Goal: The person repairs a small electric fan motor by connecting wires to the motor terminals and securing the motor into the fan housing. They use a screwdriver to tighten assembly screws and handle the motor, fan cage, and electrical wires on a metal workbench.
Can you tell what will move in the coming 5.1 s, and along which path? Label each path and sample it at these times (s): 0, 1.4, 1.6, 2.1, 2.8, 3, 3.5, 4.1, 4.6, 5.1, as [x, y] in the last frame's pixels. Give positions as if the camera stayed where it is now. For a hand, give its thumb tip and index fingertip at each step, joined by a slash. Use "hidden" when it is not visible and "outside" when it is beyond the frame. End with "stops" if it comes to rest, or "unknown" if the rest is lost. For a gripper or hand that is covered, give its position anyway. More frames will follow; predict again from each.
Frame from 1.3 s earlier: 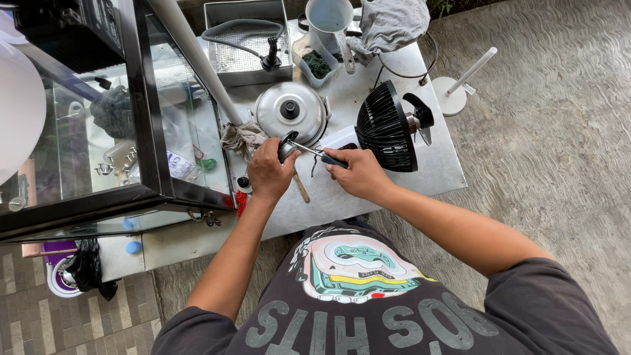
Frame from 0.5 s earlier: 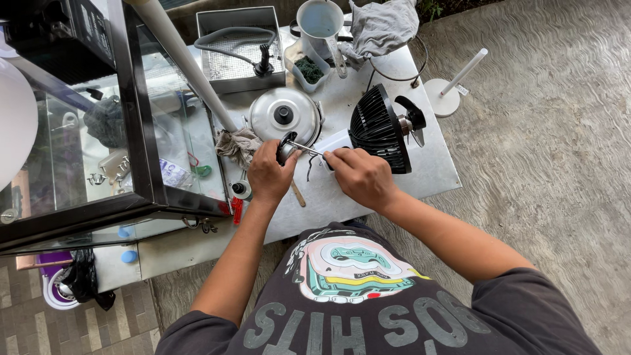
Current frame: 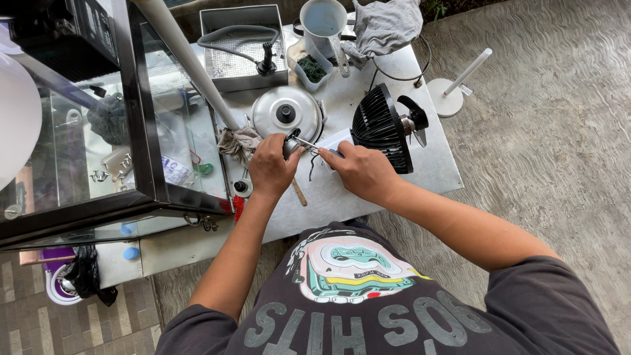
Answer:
screwdriver with dark blue handle: [323, 151] [327, 154] [325, 156] [325, 153] [328, 166] [326, 162] [320, 152] [326, 155] [326, 171] [327, 159]
right hand: [341, 165]/[321, 152] [339, 168]/[333, 154] [338, 169]/[322, 157] [329, 162]/[323, 143] [336, 164]/[324, 166] [334, 177]/[332, 158] [332, 164]/[319, 156] [332, 162]/[327, 154] [336, 167]/[321, 177] [339, 171]/[333, 157]

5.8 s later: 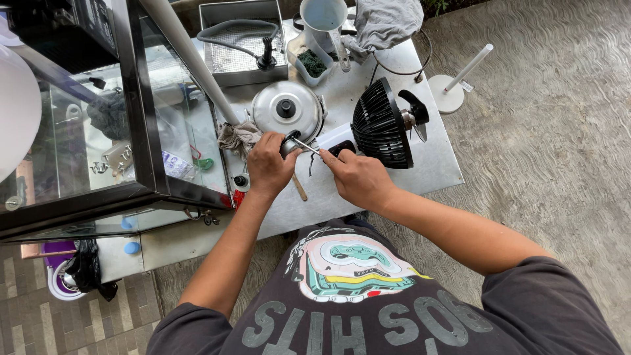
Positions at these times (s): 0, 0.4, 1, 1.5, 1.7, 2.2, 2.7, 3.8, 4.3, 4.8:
small round fan motor with black bracket: [290, 145] [290, 150] [279, 164] [290, 172] [295, 175] stops
screwdriver with dark blue handle: [320, 153] [322, 156] [341, 168] [395, 147] [445, 124] [427, 133] [413, 129] hidden hidden hidden
left hand: [298, 152]/[285, 140] [303, 157]/[287, 152] [287, 165]/[269, 160] [309, 136]/[299, 133] [367, 119]/[363, 118] [448, 119]/[445, 121] [445, 128]/[443, 130] [252, 263]/[249, 263] [165, 250]/[155, 245] [136, 146]/[129, 145]
right hand: [338, 172]/[322, 151] [336, 169]/[324, 154] [348, 179]/[341, 160] [400, 158]/[404, 150] [448, 139]/[446, 134] [428, 144]/[432, 139] [410, 140]/[420, 128] [302, 176]/[304, 172] [227, 185]/[221, 178] [164, 132]/[143, 129]

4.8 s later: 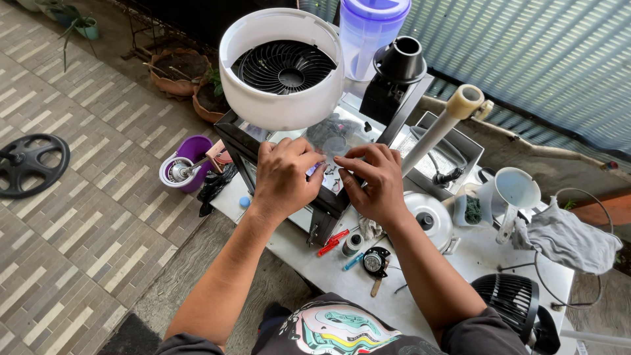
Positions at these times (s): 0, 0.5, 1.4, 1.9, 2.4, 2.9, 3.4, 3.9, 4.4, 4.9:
screwdriver with dark blue handle: hidden hidden hidden hidden hidden hidden [507, 350] [528, 341] outside outside
small metal screw: hidden hidden hidden outside outside outside outside outside [493, 346] [497, 351]
left hand: [324, 165]/[322, 161] [343, 170]/[338, 169] outside outside outside outside outside outside [490, 347]/[493, 338] [489, 348]/[494, 342]
right hand: [343, 172]/[337, 162] [364, 170]/[365, 161] outside outside outside outside outside outside/[526, 343] outside outside

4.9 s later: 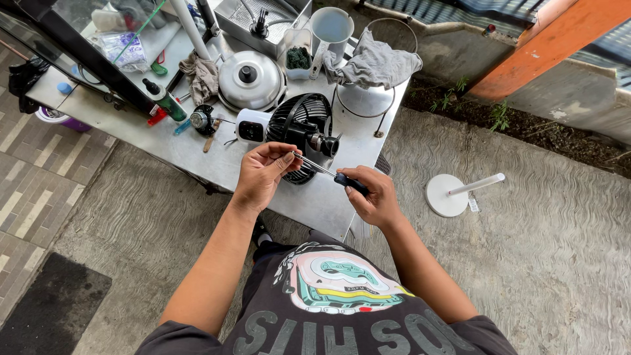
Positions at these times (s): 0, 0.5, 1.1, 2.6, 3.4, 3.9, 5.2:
small round fan motor with black bracket: [202, 120] [202, 120] [202, 120] [227, 133] [220, 128] [226, 127] [233, 132]
screwdriver with dark blue handle: [337, 177] [332, 180] [318, 182] [263, 155] [268, 160] [271, 171] [261, 174]
small metal screw: [298, 156] [296, 161] [267, 157] hidden hidden hidden hidden
left hand: [291, 155]/[294, 148] [288, 165]/[289, 160] [275, 170]/[268, 145] [238, 146]/[225, 123] [231, 142]/[228, 131] [234, 125]/[233, 127] [240, 137]/[242, 136]
right hand: [349, 190]/[339, 173] [345, 192]/[337, 174] [327, 191]/[318, 178] [267, 166]/[265, 158] [272, 172]/[270, 164] [275, 182]/[272, 172] [264, 184]/[266, 170]

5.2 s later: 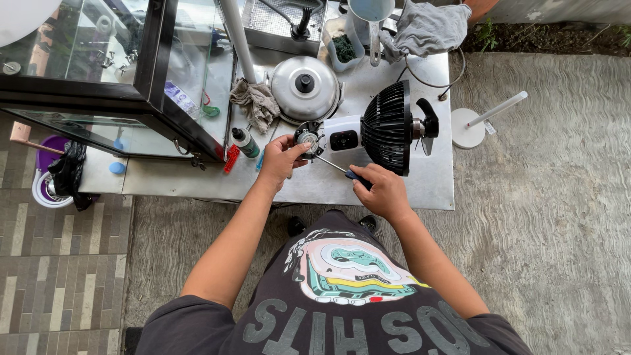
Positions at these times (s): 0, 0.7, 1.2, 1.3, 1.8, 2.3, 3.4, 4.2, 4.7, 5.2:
small round fan motor with black bracket: [308, 141] [306, 139] [296, 138] [294, 137] stops
screwdriver with dark blue handle: [348, 174] [338, 163] [329, 162] [328, 158] [330, 164] [323, 158] [327, 161] [324, 158] [321, 162] [324, 167]
left hand: [307, 144]/[305, 142] [311, 144]/[306, 140] [303, 141]/[297, 140] [302, 141]/[296, 139] stops
right hand: [355, 182]/[352, 168] [346, 173]/[346, 156] [346, 170]/[341, 162] [343, 169]/[338, 160] [337, 163]/[339, 157] [331, 167]/[327, 160] [335, 157]/[330, 152] [332, 162]/[330, 152] [336, 172]/[329, 162] [338, 164]/[328, 165]

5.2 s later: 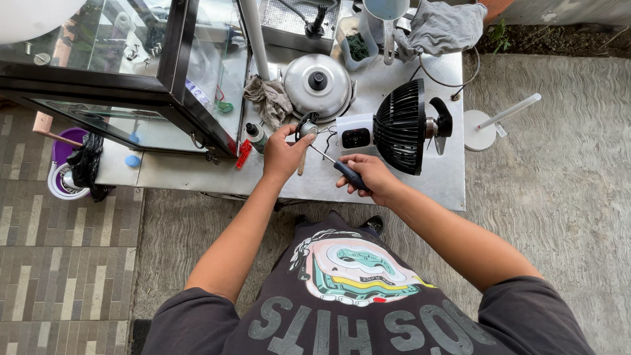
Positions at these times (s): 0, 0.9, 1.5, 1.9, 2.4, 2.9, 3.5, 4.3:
small round fan motor with black bracket: [307, 129] [307, 129] [305, 129] [305, 131] [311, 136] [309, 138] [305, 140] [289, 147]
screwdriver with dark blue handle: [337, 165] [337, 161] [332, 155] [332, 158] [338, 156] [339, 156] [325, 156] [320, 157]
left hand: [314, 137]/[305, 135] [313, 136]/[305, 135] [312, 134]/[304, 136] [310, 137]/[302, 139] [304, 130]/[310, 128] [300, 129]/[306, 131] [297, 131]/[305, 134] [281, 143]/[286, 143]
right hand: [351, 162]/[340, 163] [344, 165]/[344, 157] [344, 166]/[336, 156] [338, 166]/[336, 154] [343, 165]/[343, 152] [343, 165]/[342, 152] [342, 169]/[324, 155] [335, 168]/[317, 158]

